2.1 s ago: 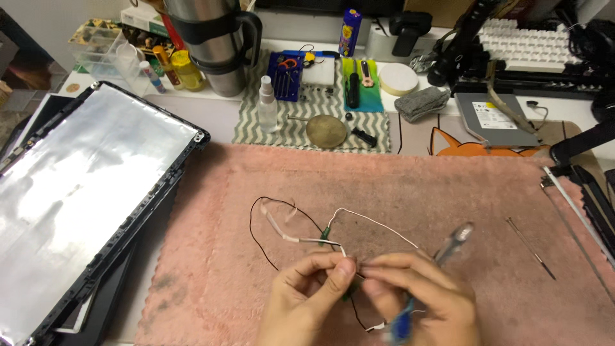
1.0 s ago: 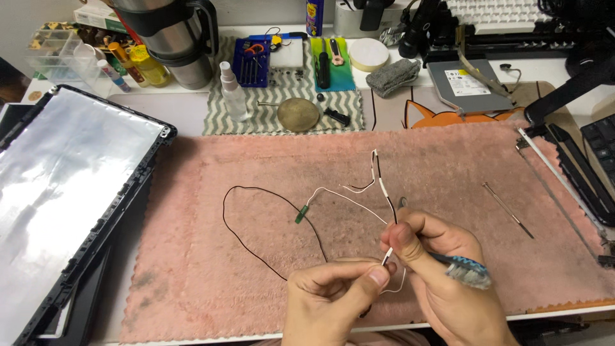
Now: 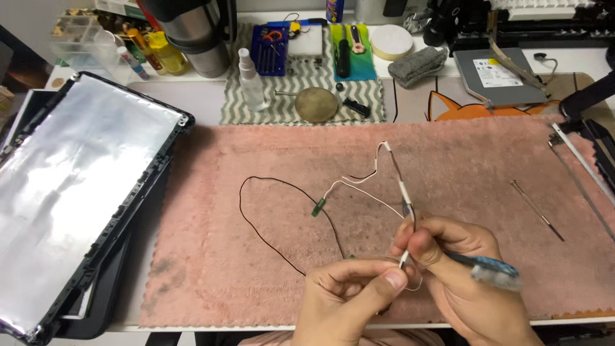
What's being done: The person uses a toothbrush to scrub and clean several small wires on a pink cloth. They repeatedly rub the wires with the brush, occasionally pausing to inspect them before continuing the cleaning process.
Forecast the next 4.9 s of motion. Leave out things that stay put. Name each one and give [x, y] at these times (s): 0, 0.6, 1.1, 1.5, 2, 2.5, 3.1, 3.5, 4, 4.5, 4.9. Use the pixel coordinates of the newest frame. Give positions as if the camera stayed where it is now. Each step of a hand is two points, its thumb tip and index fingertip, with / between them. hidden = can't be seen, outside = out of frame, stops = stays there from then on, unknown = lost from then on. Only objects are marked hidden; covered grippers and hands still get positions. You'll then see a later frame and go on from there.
blue and gray toothbrush: [450, 254] [458, 242] [459, 251] [455, 246] [455, 255] [450, 251] [449, 249] [439, 244] [425, 242] [422, 238] [420, 239]
black and white antenna wire bundle: [406, 256] [409, 258] [407, 260] [404, 262] [400, 258] [398, 261] [392, 252] [362, 212] [360, 205] [364, 213] [363, 216]
left hand: [401, 276]/[405, 271] [385, 252]/[407, 280] [403, 274]/[408, 273] [401, 279]/[400, 275] [404, 267]/[406, 267] [395, 281]/[391, 280] [394, 274]/[394, 272] [364, 216]/[372, 223] [366, 218]/[376, 215] [366, 223]/[362, 229] [365, 225]/[360, 233]
right hand: [414, 241]/[405, 247] [416, 246]/[407, 249] [407, 247]/[408, 254] [412, 246]/[408, 251] [409, 246]/[406, 253] [408, 244]/[408, 253] [400, 245]/[399, 247] [376, 256]/[380, 210] [372, 233]/[366, 230] [378, 229]/[378, 245] [379, 230]/[384, 249]

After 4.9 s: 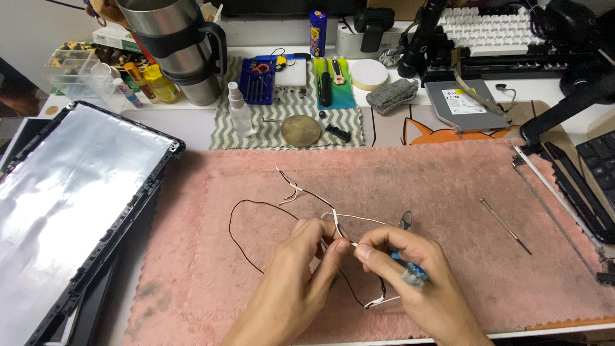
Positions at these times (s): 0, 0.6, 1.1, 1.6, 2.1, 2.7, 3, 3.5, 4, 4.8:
blue and gray toothbrush: [397, 257] [401, 262] [413, 254] [416, 256] [405, 254] [396, 256] [405, 252] [401, 256] stops
black and white antenna wire bundle: [344, 236] [344, 239] [362, 222] [363, 222] [358, 226] [348, 236] [355, 230] [346, 234] [347, 242] [348, 236]
left hand: [345, 245]/[341, 253] [344, 244]/[353, 253] [319, 238]/[323, 256] [332, 243]/[342, 254] [329, 246]/[314, 266] [339, 227]/[352, 217] [347, 243]/[361, 224] [335, 221]/[349, 220] [342, 231]/[351, 232] [343, 230]/[364, 222]
right hand: [359, 249]/[365, 268] [361, 249]/[363, 267] [374, 237]/[369, 253] [375, 238]/[369, 251] [366, 244]/[360, 241] [357, 251]/[353, 248] [370, 245]/[365, 244] [356, 251]/[354, 248] [355, 259]/[356, 253] [355, 254]/[355, 251]

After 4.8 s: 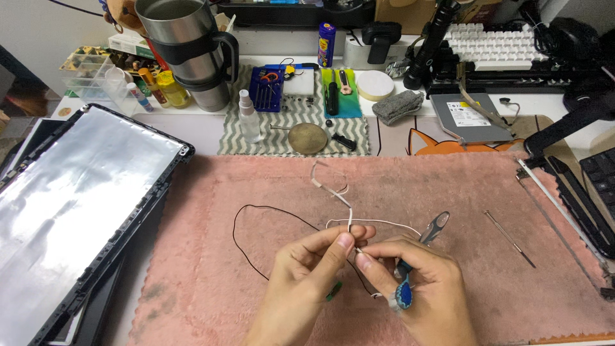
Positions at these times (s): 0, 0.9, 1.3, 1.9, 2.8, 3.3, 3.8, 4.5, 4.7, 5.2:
blue and gray toothbrush: [406, 266] [403, 263] [401, 263] [394, 265] [391, 267] [386, 272] [391, 271] [397, 266] [390, 259] [392, 253]
black and white antenna wire bundle: [355, 245] [348, 234] [345, 237] [343, 242] [337, 247] [334, 254] [337, 253] [325, 254] [342, 253] [350, 260]
left hand: [351, 239]/[371, 232] [364, 242]/[364, 242] [353, 243]/[360, 239] [339, 251]/[343, 250] [318, 244]/[333, 253] [326, 240]/[337, 237] [325, 242]/[341, 237] [321, 245]/[332, 235] [343, 271]/[350, 268] [346, 276]/[352, 281]
right hand: [361, 263]/[361, 260] [362, 257]/[361, 257] [358, 253]/[357, 255] [355, 260]/[351, 264] [346, 262]/[344, 260] [341, 269]/[340, 266] [345, 264]/[344, 265] [345, 269]/[351, 255] [346, 259]/[339, 250] [350, 251]/[349, 256]

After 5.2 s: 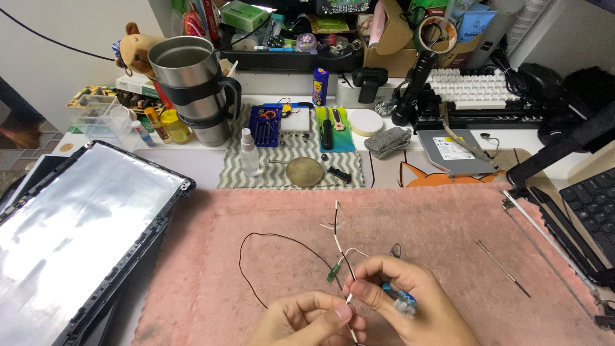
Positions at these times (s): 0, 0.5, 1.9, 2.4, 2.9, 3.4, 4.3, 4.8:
blue and gray toothbrush: [390, 287] [386, 290] [391, 289] [394, 288] [396, 287] [395, 289] [395, 287] [404, 284]
black and white antenna wire bundle: [350, 296] [350, 305] [354, 301] [358, 298] [360, 292] [357, 296] [359, 290] [364, 287]
left hand: [346, 313]/[352, 318] [356, 320]/[364, 322] [361, 316]/[370, 306] [371, 316]/[374, 308] [365, 305]/[374, 306] [362, 309]/[368, 303] [364, 302]/[375, 308] [372, 308]/[383, 306]
right hand: [350, 287]/[348, 292] [350, 294]/[353, 301] [354, 288]/[356, 297] [358, 283]/[363, 295] [360, 279]/[364, 293] [357, 286]/[362, 298] [358, 281]/[361, 291] [366, 274]/[367, 280]

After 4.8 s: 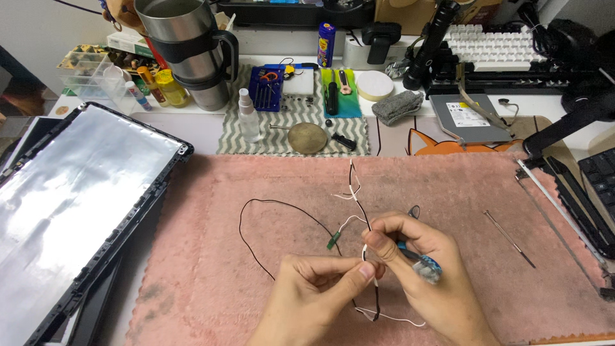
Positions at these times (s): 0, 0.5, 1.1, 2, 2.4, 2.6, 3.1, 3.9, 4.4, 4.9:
blue and gray toothbrush: [406, 248] [409, 251] [410, 253] [390, 281] [401, 274] [403, 270] [392, 263] [466, 240] [456, 240] [406, 210]
black and white antenna wire bundle: [365, 250] [366, 251] [356, 253] [357, 256] [369, 252] [372, 243] [356, 244] [383, 229] stops
left hand: [372, 270]/[384, 268] [379, 286]/[372, 268] [366, 268]/[371, 265] [332, 252]/[342, 243] [329, 247]/[340, 243] [325, 244]/[344, 235] [316, 241]/[332, 248] [301, 232]/[304, 252] [286, 215]/[326, 208] [258, 205]/[347, 225]
right hand: [368, 237]/[368, 243] [372, 236]/[370, 242] [377, 234]/[365, 197] [365, 274]/[360, 289] [374, 270]/[373, 290] [377, 264]/[372, 280] [365, 265]/[361, 258] [423, 229]/[418, 209] [425, 229]/[417, 216] [363, 246]/[365, 209]

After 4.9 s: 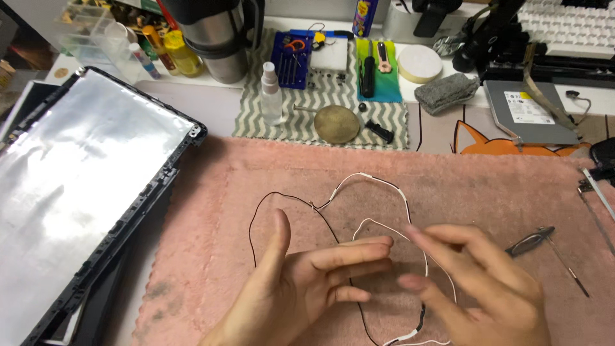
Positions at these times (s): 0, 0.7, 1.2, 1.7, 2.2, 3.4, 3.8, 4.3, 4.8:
left hand: [282, 218]/[388, 250] [270, 212]/[376, 232] [261, 219]/[379, 238] [260, 223]/[373, 233] [265, 225]/[372, 230] [260, 221]/[370, 220] [254, 222]/[364, 220] [273, 233]/[369, 228] [287, 232]/[355, 241]
right hand: [403, 273]/[411, 230] [402, 282]/[379, 261] [405, 288]/[369, 248] [406, 291]/[367, 247] [405, 289]/[363, 246] [355, 284]/[364, 232] [362, 291]/[364, 238] [360, 253]/[355, 241] [363, 256]/[369, 249]

